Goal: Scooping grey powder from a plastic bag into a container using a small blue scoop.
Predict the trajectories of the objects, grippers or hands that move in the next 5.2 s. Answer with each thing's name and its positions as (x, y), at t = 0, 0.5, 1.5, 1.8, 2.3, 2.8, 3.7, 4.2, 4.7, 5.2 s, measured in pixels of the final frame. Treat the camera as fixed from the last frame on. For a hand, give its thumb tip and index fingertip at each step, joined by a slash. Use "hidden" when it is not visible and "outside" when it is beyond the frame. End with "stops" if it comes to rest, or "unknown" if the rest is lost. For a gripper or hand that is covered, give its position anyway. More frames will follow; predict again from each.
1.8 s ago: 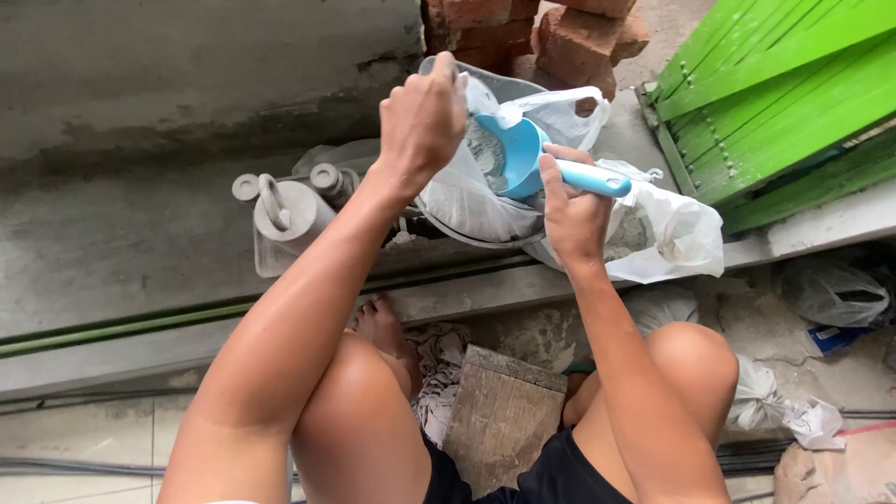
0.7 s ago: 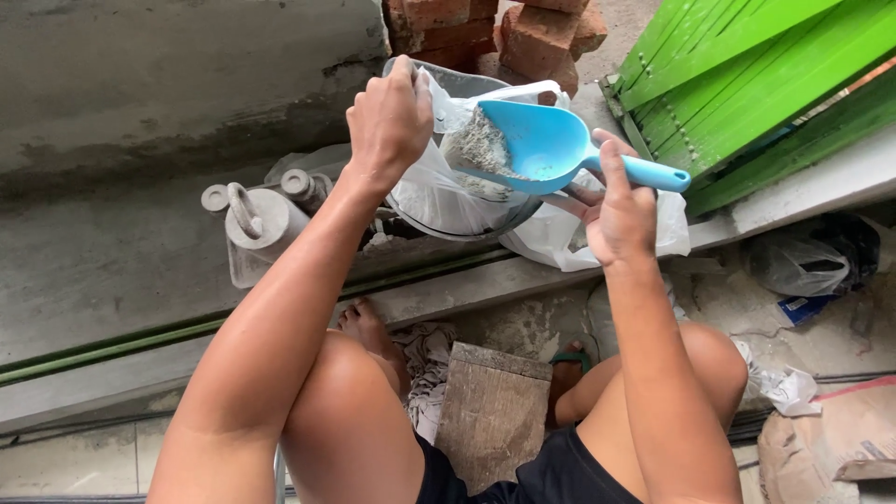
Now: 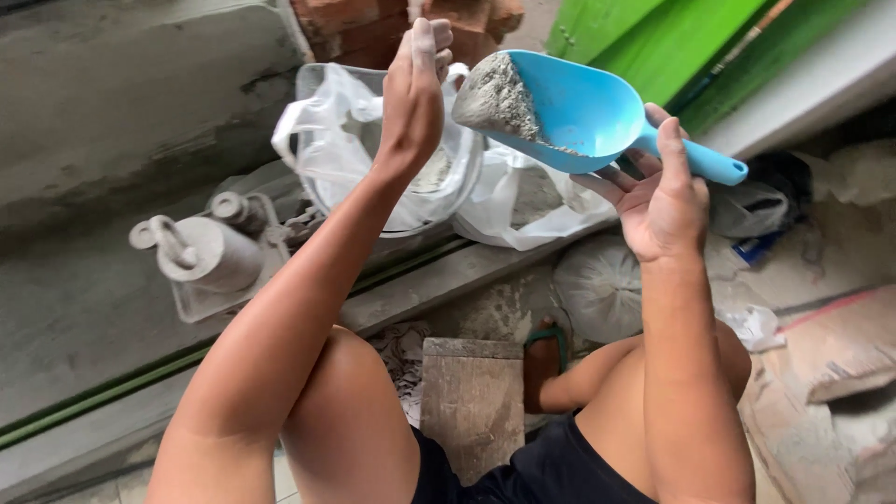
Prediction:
blue plastic scoop: (595, 120) (677, 203) (555, 177) (619, 149) (514, 91) (426, 146) (404, 152) (540, 76) (569, 74) (561, 75)
white plastic bag of powder: (367, 151) (367, 151) (367, 151) (367, 151) (367, 151) (377, 163) (367, 166) (400, 160) (386, 159) (381, 161)
white plastic bag of powder: (529, 199) (529, 199) (545, 185) (516, 186) stops
left hand: (417, 28)/(450, 26) (561, 137)/(540, 110) (484, 143)/(500, 131) (485, 115)/(482, 116) (356, 124)/(334, 57) (327, 121)/(310, 146) (325, 111)/(306, 141) (426, 127)/(400, 151) (476, 146)/(458, 170) (465, 130)/(461, 146)
right hand: (671, 123)/(647, 112) (750, 206)/(723, 194) (547, 200)/(542, 179) (657, 144)/(682, 109) (564, 114)/(583, 54) (423, 174)/(402, 154) (407, 183)/(395, 161) (585, 83)/(597, 56) (626, 90)/(636, 62) (618, 91)/(632, 60)

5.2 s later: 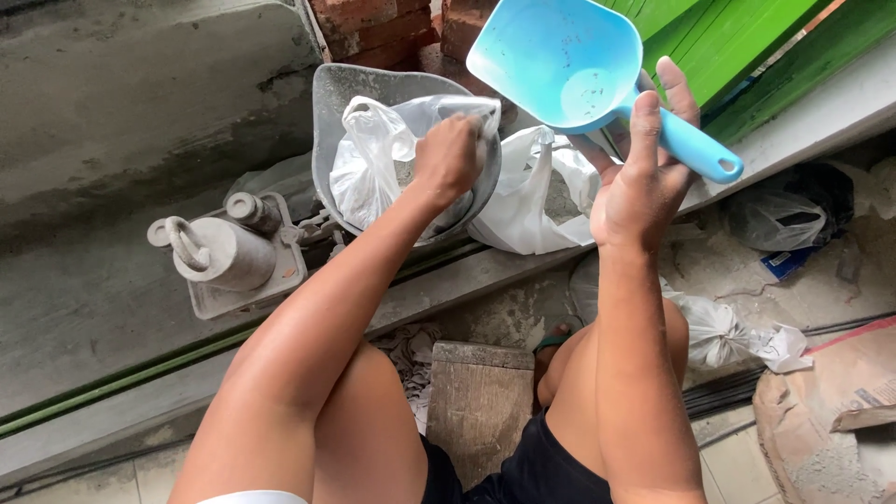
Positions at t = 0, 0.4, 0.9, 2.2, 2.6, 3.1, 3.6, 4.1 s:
blue plastic scoop: (588, 81) (639, 50) (520, 94) (429, 151) (433, 155) (448, 146) (492, 135) (551, 127)
white plastic bag of powder: (396, 161) (389, 159) (414, 172) (378, 182) (386, 182) (390, 177) (391, 177) (404, 153)
left hand: (484, 131)/(479, 147) (509, 96)/(521, 97) (413, 139)/(353, 74) (359, 96)/(348, 136) (371, 95)/(352, 132) (366, 92)/(352, 128) (347, 76)/(348, 108) (377, 57)/(364, 49)
right hand: (650, 101)/(667, 67) (710, 98)/(728, 62) (589, 125)/(599, 71) (449, 137)/(448, 132) (457, 142)/(456, 143) (481, 133)/(480, 139) (548, 122)/(538, 126) (634, 121)/(610, 125)

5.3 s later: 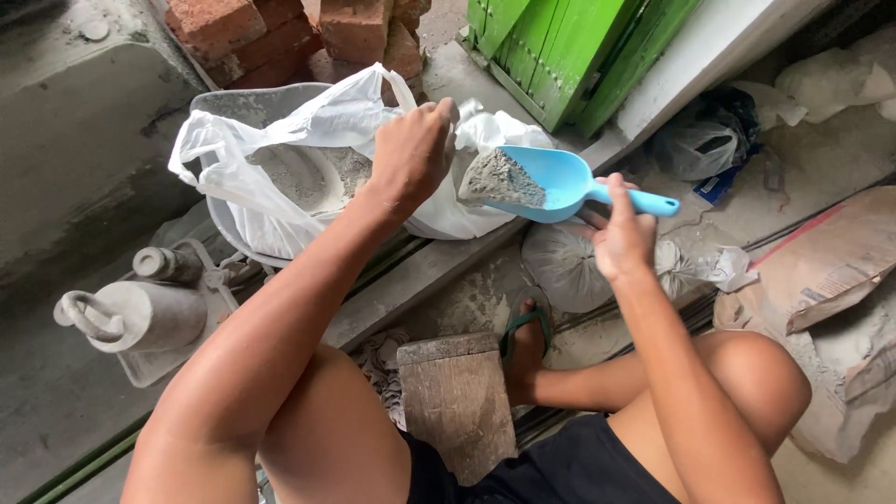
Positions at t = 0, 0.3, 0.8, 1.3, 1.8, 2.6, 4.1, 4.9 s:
blue plastic scoop: (557, 185) (508, 176) (467, 169) (519, 140) (412, 78) (305, 153) (303, 181) (298, 184)
white plastic bag of powder: (297, 168) (297, 168) (297, 168) (297, 168) (312, 175) (288, 182) (291, 197) (296, 187)
white plastic bag of powder: (473, 182) (469, 170) (465, 170) (438, 186) stops
left hand: (446, 142)/(448, 126) (448, 137)/(456, 119) (422, 145)/(428, 128) (395, 139)/(395, 126) (262, 148)/(188, 119) (234, 123)/(217, 168) (225, 130)/(205, 169) (232, 132)/(213, 168)
right hand: (616, 177)/(608, 181) (543, 169)/(543, 173) (467, 197)/(455, 176) (545, 128)/(558, 89) (504, 108)/(497, 62) (313, 184)/(304, 167) (323, 206)/(310, 189) (299, 192)/(299, 182)

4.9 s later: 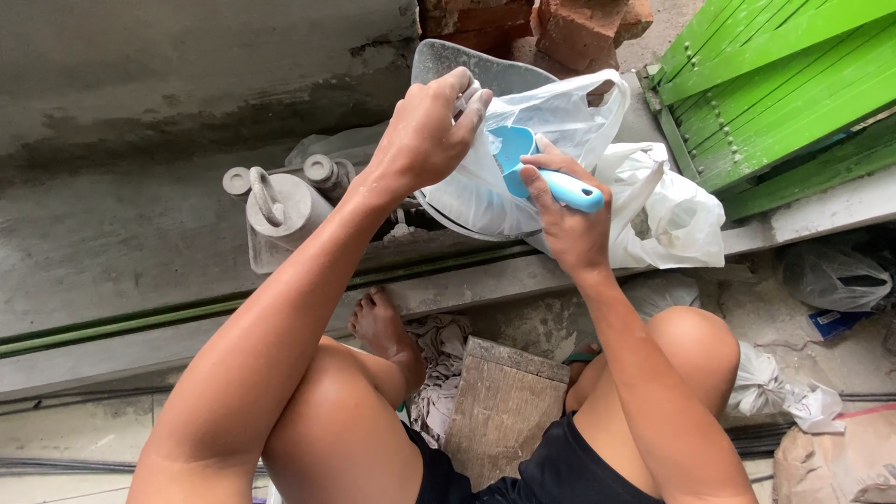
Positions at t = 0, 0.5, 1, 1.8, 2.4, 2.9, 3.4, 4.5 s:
blue plastic scoop: (524, 164) (546, 154) (592, 145) (778, 177) (772, 277) (652, 216) (686, 206) (658, 196)
white plastic bag of powder: (490, 161) (488, 159) (491, 162) (480, 143) stops
white plastic bag of powder: (651, 213) (651, 213) (651, 213) (651, 213) (652, 222) (696, 209) (667, 209) (635, 226)
left hand: (489, 93)/(458, 118) (461, 78)/(453, 109) (451, 78)/(434, 106) (654, 86)/(662, 53) (643, 198)/(652, 165) (649, 193)/(664, 174) (625, 195)/(640, 171) (601, 187)/(614, 156)
right hand: (524, 172)/(522, 162) (584, 165)/(572, 161) (669, 162)/(655, 156) (894, 234)/(865, 225) (854, 314)/(830, 305) (649, 223)/(652, 215) (655, 229)/(649, 192) (656, 200)/(654, 171)

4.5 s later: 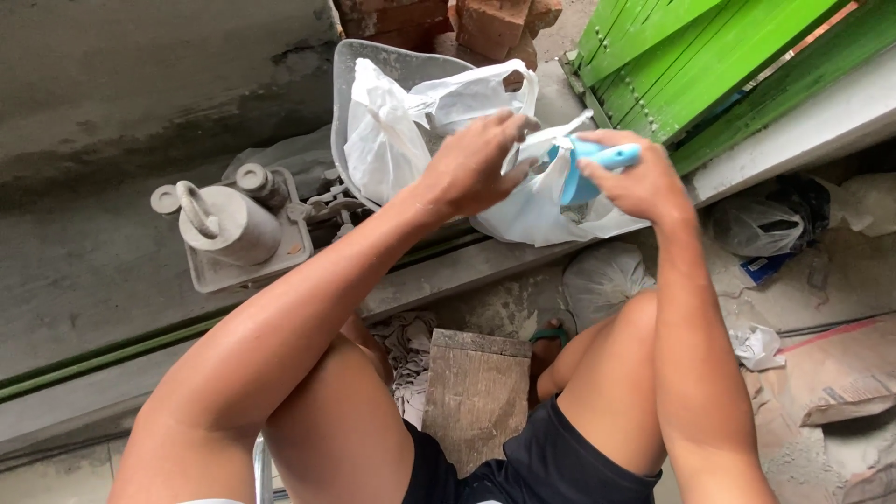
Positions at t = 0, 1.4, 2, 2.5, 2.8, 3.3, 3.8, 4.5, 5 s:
blue plastic scoop: (582, 168) (463, 144) (446, 140) (454, 138) (452, 148) (445, 151) (451, 142) (476, 133) (517, 117)
white plastic bag of powder: (413, 133) (402, 150) (414, 148) (409, 149) (408, 141) (416, 146) (417, 139) (408, 139) (420, 143)
white plastic bag of powder: (557, 193) (583, 185) stops
left hand: (528, 164)/(535, 133) (343, 70)/(351, 79) (397, 138)/(347, 127) (380, 106)/(377, 135) (376, 117)/(355, 135) (400, 114)/(386, 144) (394, 111)/(372, 140) (365, 103)/(332, 126) (401, 60)/(379, 37)
right hand: (581, 171)/(576, 145) (493, 185)/(462, 159) (447, 170)/(430, 132) (455, 169)/(435, 140) (452, 171)/(435, 141) (453, 145)/(448, 121) (464, 137)/(461, 115) (509, 129)/(501, 106) (573, 122)/(560, 99)

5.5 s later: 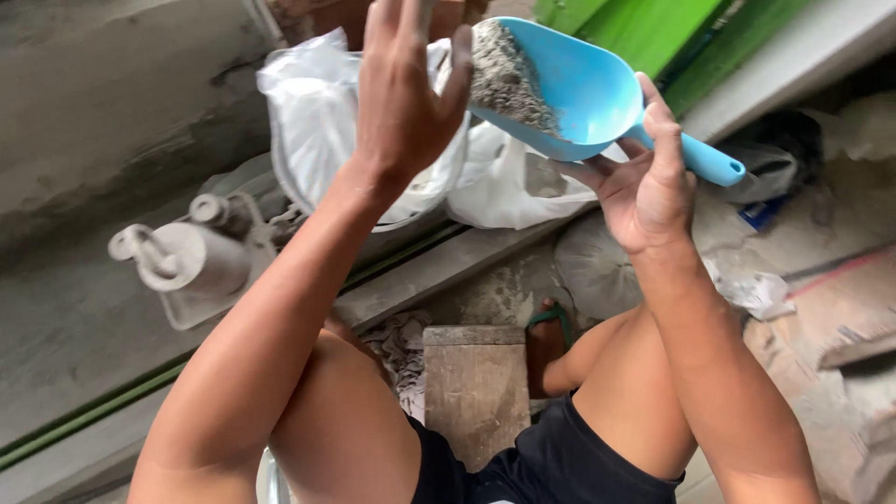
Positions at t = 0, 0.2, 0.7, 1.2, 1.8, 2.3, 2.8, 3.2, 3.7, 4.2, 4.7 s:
blue plastic scoop: (585, 98) (657, 124) (651, 189) (558, 170) (578, 120) (656, 56) (395, 145) (401, 149) (401, 151) (392, 194) (404, 194)
white plastic bag of powder: (336, 129) (336, 129) (336, 129) (336, 129) (336, 129) (336, 129) (317, 150) (311, 158) (299, 157) (398, 127) (309, 146)
white plastic bag of powder: (521, 179) (521, 179) (541, 169) (532, 157) (533, 138) (525, 158) stops
left hand: (461, 33)/outside (543, 72)/(541, 24) (507, 137)/(511, 131) (505, 144)/(521, 134) (464, 135)/(487, 125) (386, 78)/(375, 64) (282, 128)/(274, 156) (280, 117)/(274, 145) (283, 76)/(264, 71) (424, 66)/(427, 63) (427, 31)/outside
right hand: (653, 109)/(636, 81) (724, 139)/(711, 107) (702, 197)/(695, 173) (585, 159)/(586, 143) (559, 137)/(551, 120) (714, 75)/(731, 46) (425, 175)/(415, 125) (407, 180)/(381, 169) (419, 180)/(395, 163) (403, 221)/(367, 204) (386, 190)/(383, 167)

